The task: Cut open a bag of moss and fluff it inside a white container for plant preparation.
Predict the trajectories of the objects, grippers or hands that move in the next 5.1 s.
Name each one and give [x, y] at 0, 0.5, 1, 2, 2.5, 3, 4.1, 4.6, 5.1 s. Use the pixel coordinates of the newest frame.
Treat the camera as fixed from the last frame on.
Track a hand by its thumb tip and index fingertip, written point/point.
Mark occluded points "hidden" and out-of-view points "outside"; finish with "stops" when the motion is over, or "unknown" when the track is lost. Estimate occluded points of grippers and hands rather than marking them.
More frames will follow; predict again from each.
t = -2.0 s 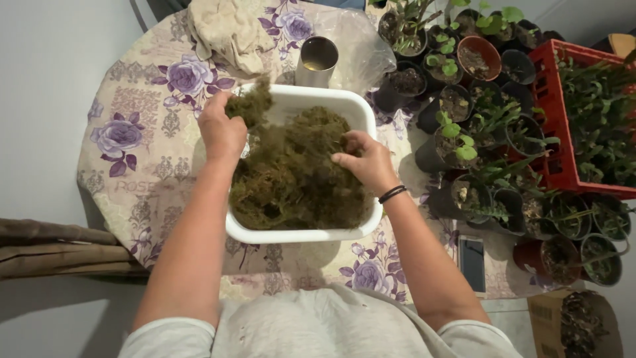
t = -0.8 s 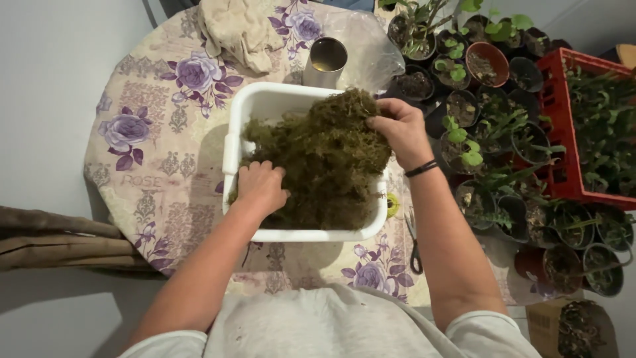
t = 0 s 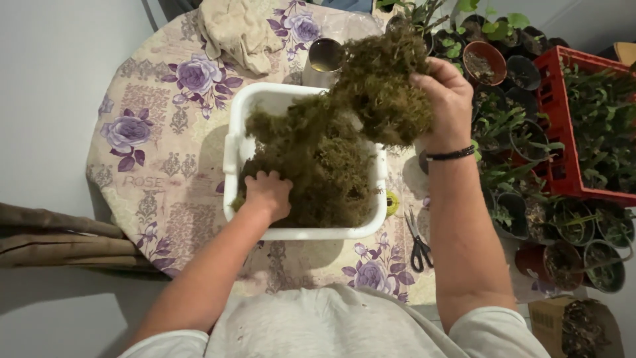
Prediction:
clump of green moss: [338, 129] [325, 141] [317, 163] [312, 156] [314, 150] [310, 149] [306, 143] [318, 157] [320, 157]
left hand: [289, 203]/[288, 185] [289, 203]/[291, 195] [329, 146]/[328, 103] [280, 120]/[278, 116] [302, 119]/[301, 110] [258, 111]/[260, 112] [220, 94]/[226, 87] [322, 159]/[319, 114] [301, 140]/[301, 109]
right hand: [413, 79]/[420, 65] [374, 103]/[377, 93] [349, 115]/[348, 100] [360, 138]/[368, 117] [345, 121]/[354, 117] [357, 137]/[363, 122] [391, 147]/[397, 131] [372, 132]/[374, 121] [366, 130]/[375, 111]

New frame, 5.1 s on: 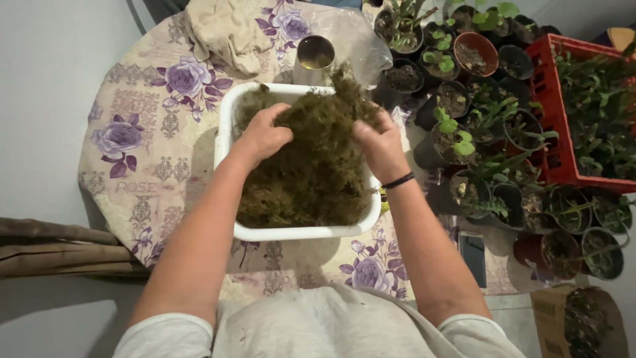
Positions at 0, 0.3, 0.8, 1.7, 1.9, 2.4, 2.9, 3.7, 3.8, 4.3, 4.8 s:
clump of green moss: [310, 154] [303, 153] [295, 154] [293, 153] [289, 147] [287, 143] [299, 164] [304, 161] [304, 159] [304, 154] [299, 157]
left hand: [290, 138]/[290, 107] [300, 128]/[273, 113] [258, 106]/[251, 103] [252, 94]/[255, 95] [233, 86]/[237, 85] [199, 82]/[200, 83] [297, 121]/[296, 121] [276, 149]/[280, 120] [268, 142]/[269, 119] [222, 107]/[231, 86] [239, 109]/[221, 76]
right hand: [355, 125]/[364, 106] [319, 142]/[328, 119] [360, 131]/[362, 128] [347, 138]/[348, 124] [359, 137]/[361, 127] [374, 142]/[376, 137] [329, 134]/[333, 75] [348, 123]/[343, 94] [356, 121]/[353, 92] [378, 116]/[378, 102] [366, 120]/[374, 107]

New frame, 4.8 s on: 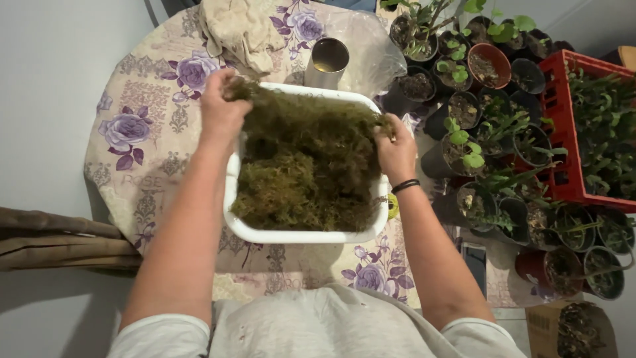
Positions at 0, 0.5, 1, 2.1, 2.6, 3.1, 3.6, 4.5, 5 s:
clump of green moss: [308, 159] [304, 162] [299, 164] [296, 133] [309, 152] [305, 154] [312, 159] [303, 182] [313, 170]
left hand: [252, 108]/[236, 73] [278, 202]/[280, 166] [258, 176]/[258, 133] [244, 112]/[252, 74] [276, 159]/[274, 129] [244, 170]/[237, 151] [258, 181]/[237, 153] [326, 167]/[319, 126] [310, 130]/[309, 122]
right hand: [377, 125]/[386, 112] [332, 165]/[341, 141] [333, 160]/[339, 142] [320, 219]/[321, 206] [339, 147]/[340, 146] [361, 138]/[369, 129] [375, 141]/[380, 136] [337, 151]/[345, 148] [357, 147]/[365, 137]

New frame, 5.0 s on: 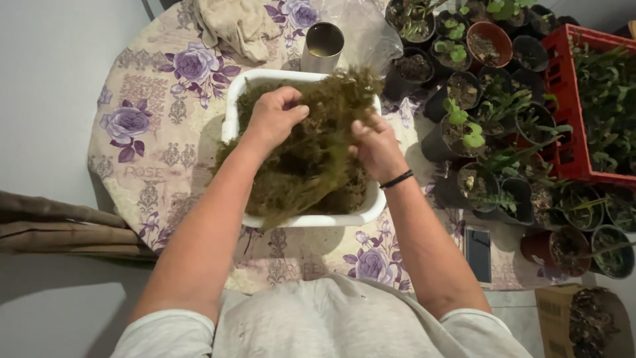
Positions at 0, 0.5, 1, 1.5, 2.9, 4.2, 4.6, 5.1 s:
clump of green moss: [310, 149] [308, 159] [305, 153] [302, 147] [300, 142] [312, 131] [314, 133] [293, 141]
left hand: [306, 109]/[304, 101] [315, 144]/[304, 95] [263, 104]/[271, 95] [275, 114]/[274, 80] [251, 193]/[272, 180] [292, 187]/[290, 165] [275, 203]/[277, 180] [248, 177]/[243, 147]
right hand: [353, 124]/[360, 114] [319, 135]/[322, 132] [345, 151]/[347, 147] [339, 155]/[347, 141] [350, 118]/[354, 110] [356, 99]/[360, 92] [372, 93]/[379, 89] [366, 130]/[370, 116]

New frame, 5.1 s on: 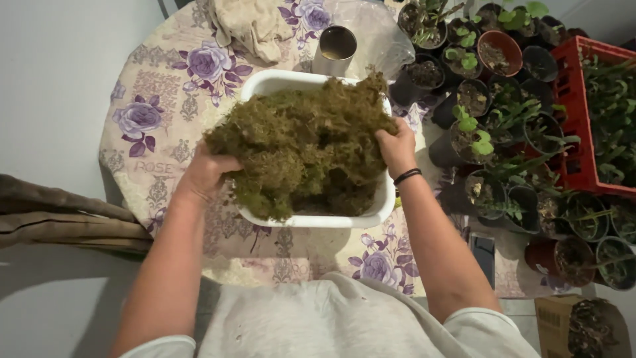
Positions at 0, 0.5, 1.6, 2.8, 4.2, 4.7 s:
clump of green moss: [303, 141] [300, 149] [300, 123] [319, 148] [313, 138] [311, 148]
left hand: [258, 175]/[254, 145] [274, 163]/[275, 144] [265, 93]/[253, 84] [329, 117]/[320, 106] [319, 211]/[309, 183] [282, 179]/[294, 158]
right hand: [375, 133]/[379, 119] [324, 155]/[326, 120] [398, 116]/[363, 115] [338, 119]/[356, 82] [322, 153]/[310, 142] [335, 157]/[325, 132]

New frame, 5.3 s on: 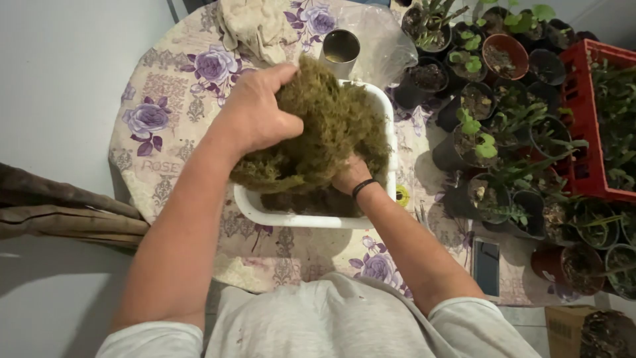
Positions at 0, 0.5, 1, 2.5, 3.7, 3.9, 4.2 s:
clump of green moss: [308, 131] [318, 102] [327, 87] [310, 103] [311, 110] [309, 110] [309, 104]
left hand: [289, 130]/[301, 93] [302, 79]/[304, 53] [324, 36]/outside [287, 48]/[274, 21] [282, 61]/[246, 36] [273, 54]/[229, 31] [260, 26]/[237, 9]
right hand: [331, 173]/[336, 165] [325, 181]/[326, 170] [318, 187]/[313, 174] [347, 151]/[354, 137] [354, 155]/[359, 146] [371, 156]/[375, 146] [370, 164]/[374, 153]

